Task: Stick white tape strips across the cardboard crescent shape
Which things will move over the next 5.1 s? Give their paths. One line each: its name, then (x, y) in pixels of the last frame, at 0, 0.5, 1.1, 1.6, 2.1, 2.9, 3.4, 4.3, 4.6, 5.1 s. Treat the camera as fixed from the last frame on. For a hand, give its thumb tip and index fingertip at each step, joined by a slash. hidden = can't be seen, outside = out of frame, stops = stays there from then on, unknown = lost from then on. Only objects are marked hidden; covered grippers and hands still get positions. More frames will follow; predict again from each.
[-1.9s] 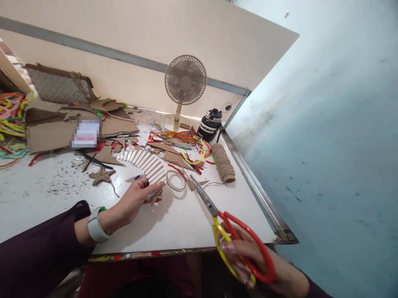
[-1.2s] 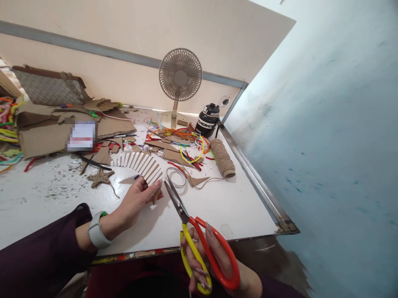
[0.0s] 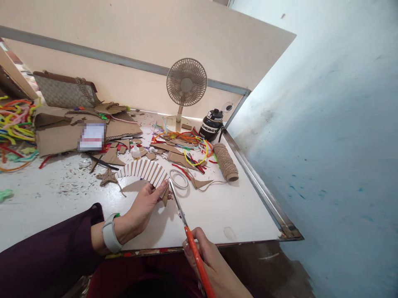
red and yellow handled scissors: hidden (187, 228) (211, 182) (200, 170) stops
striped cardboard crescent: (151, 171) (151, 172) (153, 163) (155, 160) (155, 162) (171, 179) (171, 175) (172, 180) stops
white tape roll: (179, 180) (179, 180) (179, 180) (179, 180) (181, 169) (192, 177) (182, 179) (192, 193) (193, 191) (194, 186)
left hand: (169, 181)/(165, 188) (168, 181)/(165, 190) (165, 181)/(161, 186) (161, 180)/(159, 185) (160, 183)/(161, 182) (160, 174)/(161, 179) (167, 188)/(164, 198) (171, 207)/(162, 218) (166, 210)/(160, 215) (168, 212)/(163, 207)

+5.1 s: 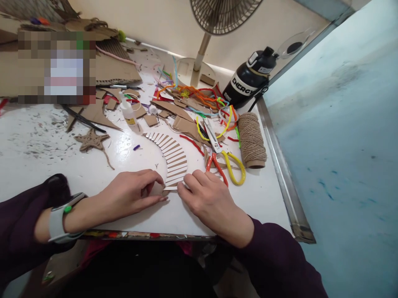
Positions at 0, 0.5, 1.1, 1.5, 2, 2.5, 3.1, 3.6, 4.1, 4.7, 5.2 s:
striped cardboard crescent: (175, 158) (174, 158) (175, 156) (175, 156) (174, 155) (175, 154) (175, 155) (165, 157) (167, 157) (165, 155) (166, 147)
white tape roll: (207, 181) (210, 175) (205, 172) (202, 171) (201, 174) (202, 171) (203, 168) (201, 166) (205, 176) (204, 183) (211, 172)
left hand: (165, 198)/(160, 188) (165, 194)/(160, 189) (164, 193)/(160, 186) (163, 192)/(160, 187) (165, 191)/(173, 176) (166, 193)/(174, 176) (167, 192)/(174, 177) (162, 191)/(173, 183) (166, 186)/(176, 184) (168, 186)/(174, 184) (166, 177)/(176, 175)
right hand: (184, 186)/(185, 193) (182, 188)/(183, 195) (181, 186)/(182, 191) (180, 186)/(181, 191) (179, 189)/(180, 193) (186, 182)/(184, 184) (186, 180)/(189, 185) (186, 180)/(187, 183) (186, 186)/(186, 191) (183, 198)/(186, 203) (179, 189)/(189, 186)

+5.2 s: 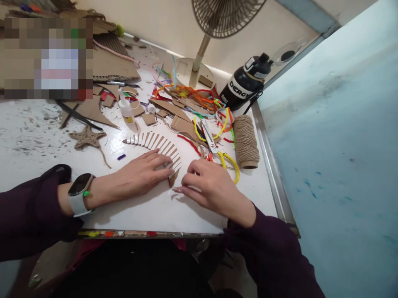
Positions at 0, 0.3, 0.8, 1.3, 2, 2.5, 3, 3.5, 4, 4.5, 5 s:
striped cardboard crescent: (164, 147) (165, 137) (167, 151) (157, 146) (166, 155) (156, 145) (154, 151) (151, 156) (145, 154) (137, 146) (140, 148)
white tape roll: (208, 171) (212, 164) (219, 151) (235, 133) (233, 126) (227, 130) (223, 134) (204, 150) (194, 166) (209, 159) (215, 150)
left hand: (164, 176)/(174, 174) (161, 162)/(172, 158) (164, 160)/(178, 143) (183, 135)/(182, 120) (199, 127)/(196, 126) (188, 119)/(187, 116) (190, 131)/(191, 127) (191, 127)/(194, 122) (187, 126)/(187, 126) (178, 120)/(179, 120) (184, 125)/(187, 120)
right hand: (177, 188)/(187, 185) (181, 167)/(188, 163) (204, 156)/(209, 153) (223, 128)/(226, 134) (220, 122)/(218, 125) (217, 127)/(212, 130) (211, 130)/(211, 129) (210, 132)/(196, 112) (208, 126)/(183, 151) (201, 133)/(202, 145) (203, 133)/(200, 138)

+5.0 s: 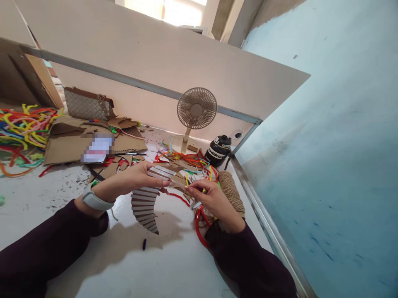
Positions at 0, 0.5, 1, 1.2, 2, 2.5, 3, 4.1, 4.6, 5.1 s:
striped cardboard crescent: (144, 200) (150, 204) (151, 214) stops
white tape roll: (197, 201) (203, 200) (198, 209) stops
left hand: (172, 185)/(174, 180) (177, 189)/(178, 185) (180, 190)/(179, 193) (179, 183)/(178, 195) (179, 177)/(177, 200) (179, 178)/(175, 202) (176, 173)/(176, 202) (177, 175)/(177, 199) (180, 179)/(175, 203) (181, 184)/(176, 201)
right hand: (186, 188)/(186, 192) (197, 182)/(198, 187) (188, 189)/(189, 196) stops

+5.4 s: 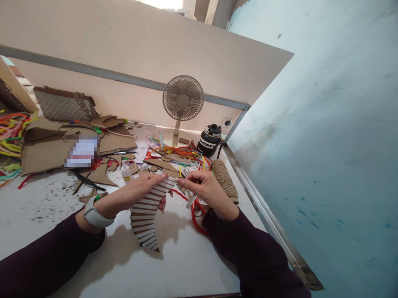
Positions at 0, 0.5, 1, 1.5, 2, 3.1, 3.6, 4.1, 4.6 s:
red and yellow handled scissors: (198, 204) (198, 204) (198, 204) (198, 204) (198, 204) (197, 195) (204, 196) (207, 192) hidden
striped cardboard crescent: (145, 210) (146, 208) (147, 206) (141, 219) (142, 214) (122, 197) (113, 198) (113, 195) (115, 194)
white tape roll: (190, 200) (191, 199) (189, 194) (186, 202) (183, 194) (176, 191) (170, 195) stops
right hand: (177, 180)/(183, 188) (177, 179)/(183, 186) (179, 180)/(177, 168) (171, 184)/(175, 195) (173, 184)/(171, 187) (210, 216)/(210, 201) (206, 207)/(215, 204) (223, 217)/(218, 193) unknown

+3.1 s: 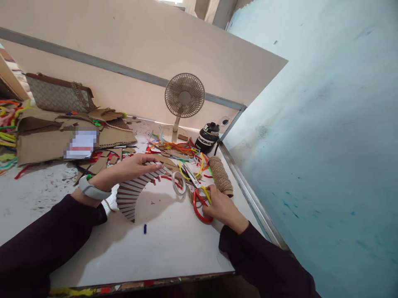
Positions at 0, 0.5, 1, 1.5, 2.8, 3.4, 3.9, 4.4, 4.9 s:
red and yellow handled scissors: (197, 188) (204, 188) (207, 183) hidden (200, 184) (196, 190) (194, 193) (200, 183) (192, 182)
striped cardboard crescent: (129, 187) (120, 188) (120, 186) (121, 185) (123, 183) (116, 193) (121, 210) stops
white tape roll: (178, 183) (173, 187) (173, 187) (172, 187) (173, 189) (171, 192) (171, 192) (171, 192) (164, 188)
left hand: (164, 167)/(159, 174) (160, 170)/(157, 175) (158, 171)/(154, 177) (157, 175)/(152, 181) (157, 172)/(154, 177) (151, 165)/(157, 171) (154, 179)/(161, 183) (154, 181)/(157, 187) (153, 177)/(157, 181)
right hand: (208, 207)/(207, 194) (206, 198)/(213, 196) (222, 206)/(217, 186) unknown

